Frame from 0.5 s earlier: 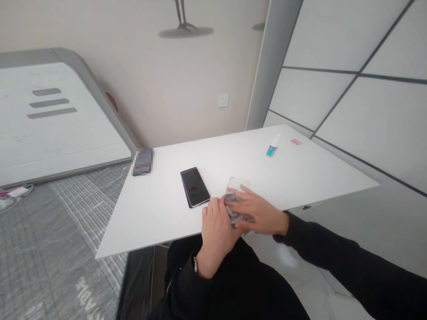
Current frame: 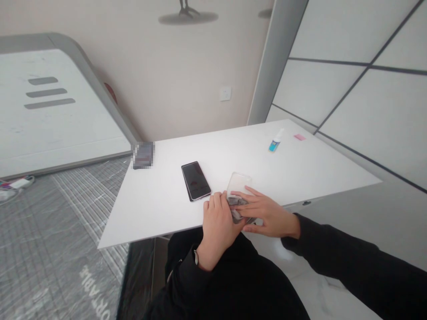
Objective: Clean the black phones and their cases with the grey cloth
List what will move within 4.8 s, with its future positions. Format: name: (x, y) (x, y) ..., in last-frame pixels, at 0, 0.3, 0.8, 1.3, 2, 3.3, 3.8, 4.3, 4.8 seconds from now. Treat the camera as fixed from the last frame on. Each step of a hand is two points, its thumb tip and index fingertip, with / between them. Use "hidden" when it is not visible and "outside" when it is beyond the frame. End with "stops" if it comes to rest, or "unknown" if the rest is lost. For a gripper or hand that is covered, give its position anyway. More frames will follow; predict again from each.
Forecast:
grey cloth: (240, 210) (240, 182) (238, 204) (241, 205) (239, 181) (240, 181) (236, 190) (236, 201) (236, 195)
right hand: (243, 224)/(231, 208) (238, 202)/(231, 190) (239, 222)/(228, 202) (246, 222)/(234, 206) (240, 202)/(233, 184) (238, 198)/(231, 184) (239, 211)/(228, 193) (240, 217)/(228, 203) (243, 210)/(233, 202)

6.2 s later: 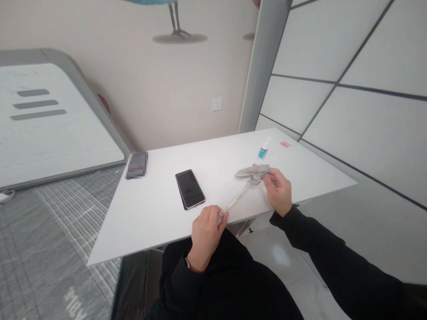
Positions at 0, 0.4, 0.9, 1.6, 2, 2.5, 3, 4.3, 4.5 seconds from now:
clear phone case: (238, 196) (234, 196) (230, 198) (230, 198) (231, 199) (229, 200) (229, 199) (229, 198) (226, 197)
grey cloth: (254, 172) (244, 179) (238, 187) (233, 197) (239, 189) (228, 203) (222, 203) (236, 184) (224, 192)
right hand: (264, 175)/(259, 171) (251, 185)/(241, 176) (234, 195)/(229, 180) (231, 211)/(222, 191) (243, 198)/(233, 180) (241, 208)/(222, 193) (233, 219)/(211, 207) (244, 198)/(232, 175) (228, 226)/(211, 200)

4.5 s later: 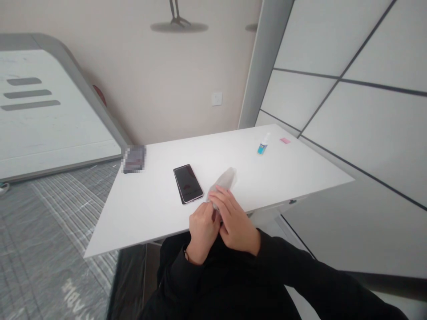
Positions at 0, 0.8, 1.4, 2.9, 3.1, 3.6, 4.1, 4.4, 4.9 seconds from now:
grey cloth: (222, 187) (240, 182) (235, 181) (224, 187) (218, 190) (235, 186) (229, 188) (233, 193) (230, 196)
left hand: (215, 205)/(216, 210) (220, 204)/(220, 206) (219, 204)/(219, 206) (216, 204)/(218, 206) (215, 204)/(217, 207) (214, 201)/(215, 202) (205, 192)/(206, 191) (215, 193)/(217, 189) (218, 196)/(216, 193)
right hand: (224, 221)/(208, 195) (242, 193)/(230, 179) (237, 191)/(226, 175) (232, 209)/(213, 188) (231, 212)/(211, 189) (244, 183)/(229, 178) (242, 173)/(229, 174) (246, 172)/(233, 178) (236, 185)/(236, 180)

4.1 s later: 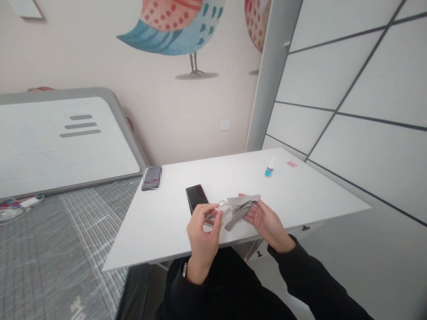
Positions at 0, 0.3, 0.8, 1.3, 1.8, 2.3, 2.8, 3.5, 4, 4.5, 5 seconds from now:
clear phone case: (227, 212) (233, 213) (233, 214) (234, 213) (232, 211) (226, 211) (225, 213) (221, 215) stops
grey cloth: (240, 209) (243, 214) (241, 217) (241, 219) (240, 219) (240, 218) (267, 204) (226, 213) (223, 214) stops
left hand: (218, 211)/(219, 210) (227, 213)/(228, 209) (230, 216)/(228, 213) (230, 219)/(230, 214) (230, 218)/(236, 213) (228, 216)/(233, 209) (228, 217)/(233, 215) (226, 221)/(231, 218) (222, 226)/(229, 225) (224, 226)/(230, 222) (222, 227)/(229, 226)
right hand: (252, 195)/(240, 195) (255, 194)/(243, 199) (246, 206)/(246, 201) (245, 204)/(249, 207) (246, 211)/(243, 198) (241, 209)/(242, 213) (270, 177)/(277, 185) (233, 225)/(220, 212) (212, 227)/(209, 204) (217, 222)/(207, 206) (218, 220)/(211, 206)

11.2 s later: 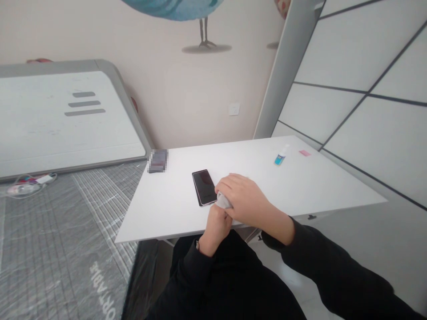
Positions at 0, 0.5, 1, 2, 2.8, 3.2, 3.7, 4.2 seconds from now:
grey cloth: (223, 201) (227, 201) (230, 198) (228, 201) (253, 192) (243, 198) stops
right hand: (222, 199)/(220, 200) (225, 202)/(222, 206) (221, 201)/(213, 198) (221, 202)/(216, 201) (256, 181)/(249, 185) (229, 205)/(219, 190) (228, 210)/(218, 197) (227, 207)/(221, 197)

